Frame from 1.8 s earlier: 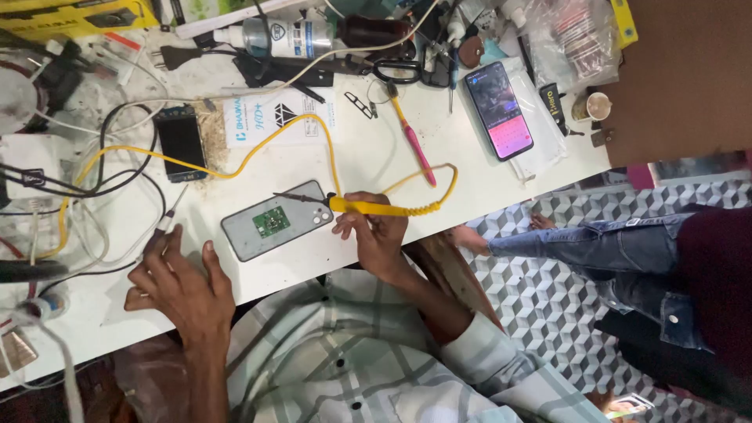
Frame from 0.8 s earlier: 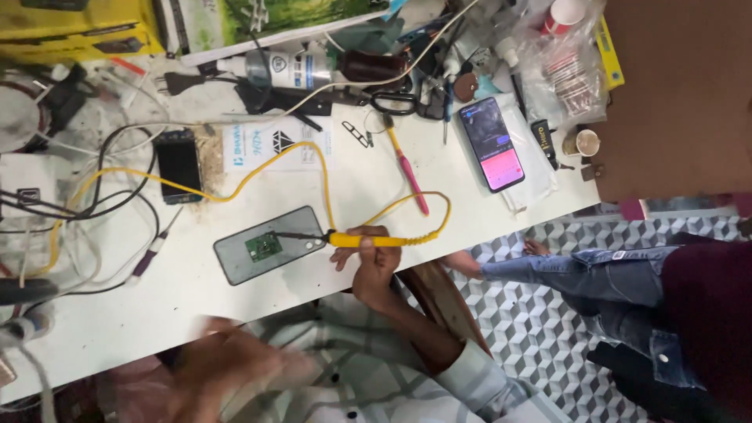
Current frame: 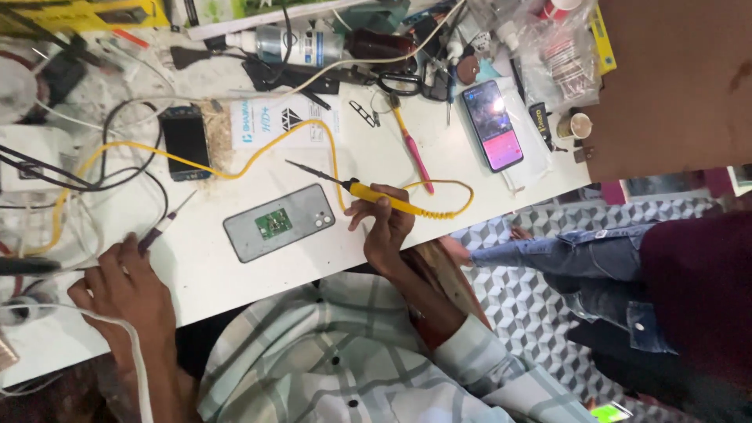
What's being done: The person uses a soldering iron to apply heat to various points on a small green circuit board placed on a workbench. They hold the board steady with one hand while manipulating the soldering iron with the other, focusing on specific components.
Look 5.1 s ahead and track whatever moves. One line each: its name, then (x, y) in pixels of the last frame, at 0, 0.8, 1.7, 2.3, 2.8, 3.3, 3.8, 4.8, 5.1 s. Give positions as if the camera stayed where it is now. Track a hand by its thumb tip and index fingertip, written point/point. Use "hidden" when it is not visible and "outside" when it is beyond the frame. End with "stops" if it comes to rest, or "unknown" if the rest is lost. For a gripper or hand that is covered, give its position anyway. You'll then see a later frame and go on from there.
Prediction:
yellow soldering iron: (376, 196) (383, 201) (372, 209) (363, 219) (353, 226) (316, 207) (323, 236) (343, 230) (370, 216)
small purple screwdriver: (156, 231) (156, 280) (213, 248) (216, 252) (214, 250) (218, 255) (218, 252) (225, 255) (225, 257)
left hand: (138, 261)/(135, 255) (128, 297)/(122, 292) (218, 246)/(193, 220) (227, 254)/(173, 224) (225, 259)/(166, 225) (230, 259)/(171, 229) (235, 264)/(162, 247) (238, 271)/(173, 243) (237, 264)/(172, 241)
right hand: (388, 199)/(376, 187) (395, 201)/(383, 196) (385, 198)/(369, 205) (370, 205)/(359, 213) (355, 208)/(345, 217) (305, 204)/(289, 195) (294, 231)/(292, 217) (328, 231)/(339, 220) (375, 202)/(368, 211)

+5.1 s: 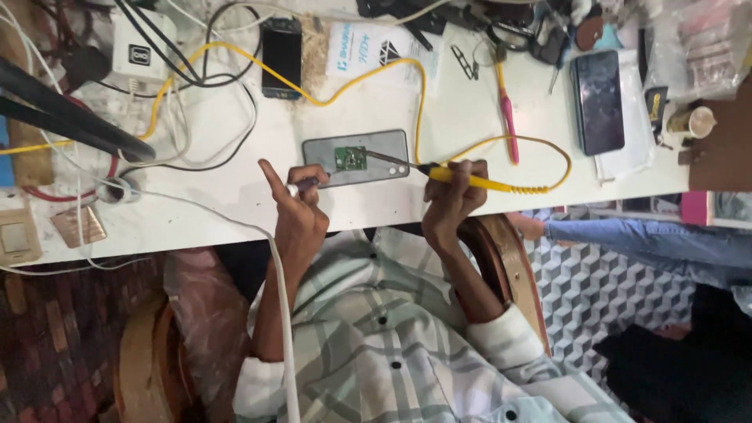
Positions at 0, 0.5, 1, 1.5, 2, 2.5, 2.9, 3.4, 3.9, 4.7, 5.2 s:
yellow soldering iron: (456, 177) (453, 174) (452, 177) (451, 180) (448, 169) (436, 148) (467, 176) (482, 170) (454, 174) (455, 170) (451, 176)
left hand: (311, 196)/(262, 156) (307, 193)/(260, 162) (306, 193)/(256, 160) (310, 194)/(262, 161) (311, 197)/(276, 158) (316, 201)/(282, 163) (316, 194)/(275, 161) (313, 199)/(275, 164) (313, 196)/(275, 167) (315, 197)/(280, 165) (315, 198)/(284, 165)
right hand: (466, 163)/(453, 171) (466, 162)/(455, 173) (463, 164)/(453, 175) (461, 164)/(451, 176) (449, 155)/(445, 164) (424, 133)/(425, 151) (459, 168)/(458, 157) (483, 161)/(471, 166) (460, 161)/(441, 164) (453, 164)/(438, 167) (452, 163)/(435, 168)

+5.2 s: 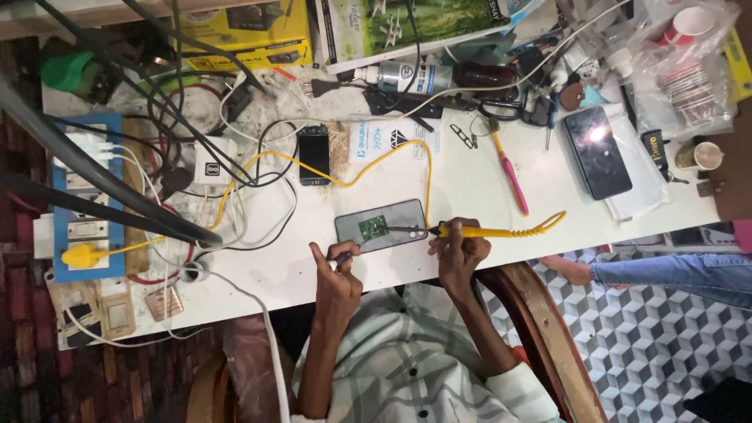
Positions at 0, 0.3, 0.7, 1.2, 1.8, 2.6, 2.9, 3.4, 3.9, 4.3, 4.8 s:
yellow soldering iron: (461, 231) (461, 233) (464, 235) (464, 242) (463, 243) (462, 243) (462, 241) (464, 243) (462, 241) (462, 241) (450, 245)
left hand: (344, 263)/(313, 238) (344, 264)/(313, 238) (342, 265)/(310, 238) (345, 267)/(310, 242) (344, 267)/(318, 243) (349, 265)/(334, 257) (345, 261)/(346, 244) (348, 264)/(356, 252) (348, 265)/(347, 244) stops
right hand: (458, 221)/(446, 226) (457, 222)/(446, 226) (461, 225)/(450, 228) (458, 229)/(450, 233) (461, 239)/(453, 241) (455, 234)/(449, 237) (458, 230)/(449, 235) (461, 234)/(453, 236) (457, 233)/(450, 233) (454, 234)/(449, 233) (440, 235)/(440, 237)

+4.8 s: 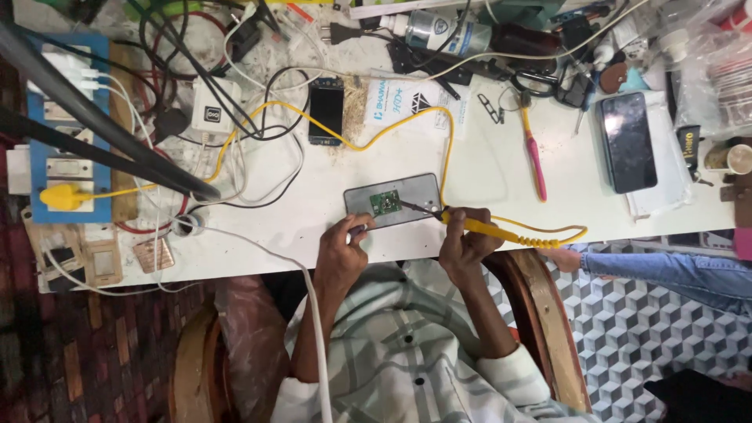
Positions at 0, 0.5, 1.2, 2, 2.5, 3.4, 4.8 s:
yellow soldering iron: (468, 223) (459, 190) (485, 225) (481, 226) (470, 223) (485, 216) (486, 227)
left hand: (358, 229)/(356, 211) (358, 226)/(351, 214) (355, 228)/(346, 210) (355, 227)/(347, 204) (362, 228)/(348, 211) (361, 227)/(347, 208) (358, 228)/(341, 207)
right hand: (458, 212)/(458, 214) (435, 186)/(441, 169) (482, 214)/(476, 216) (476, 217)/(472, 217) (459, 208)/(459, 214) (481, 206)/(474, 210) (486, 215)/(477, 220)

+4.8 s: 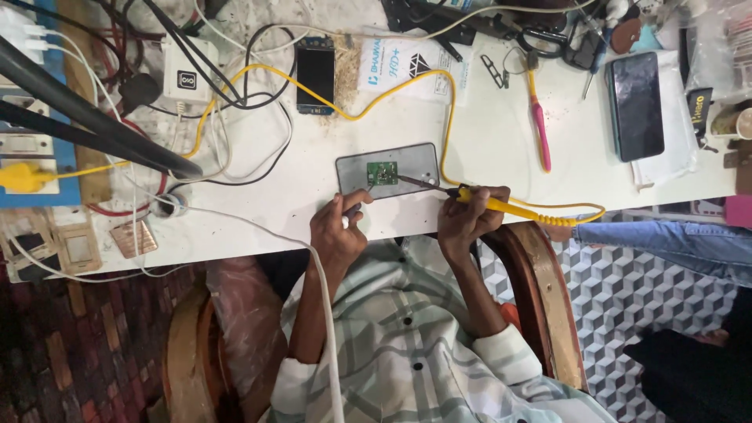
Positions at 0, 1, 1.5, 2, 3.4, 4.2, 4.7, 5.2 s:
yellow soldering iron: (486, 202) (486, 201) (483, 204) (487, 203) (458, 170) (443, 142) (437, 152) (503, 187)
right hand: (488, 190)/(477, 194) (486, 193)/(476, 197) (482, 195)/(474, 197) (486, 194)/(477, 197) (419, 160)/(425, 162) (403, 148)/(411, 148) (404, 157)/(412, 153) (502, 175)/(489, 181)

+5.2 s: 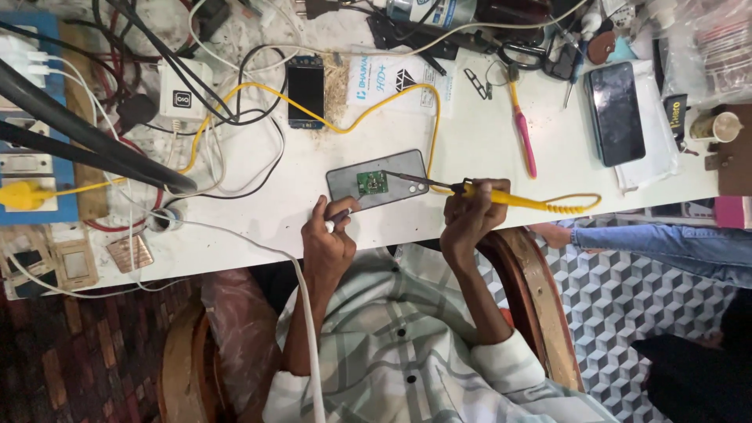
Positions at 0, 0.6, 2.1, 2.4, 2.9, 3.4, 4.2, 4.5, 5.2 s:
yellow soldering iron: (489, 195) (473, 200) (508, 222) (476, 209) (476, 210) (478, 212) (474, 211) stops
right hand: (487, 184)/(476, 189) (468, 190)/(461, 195) (514, 207)/(514, 211) (471, 196)/(468, 201) (471, 202)/(465, 205) (473, 199)/(465, 204) (468, 199)/(461, 204) (461, 203)/(458, 209) (460, 197)/(458, 204)

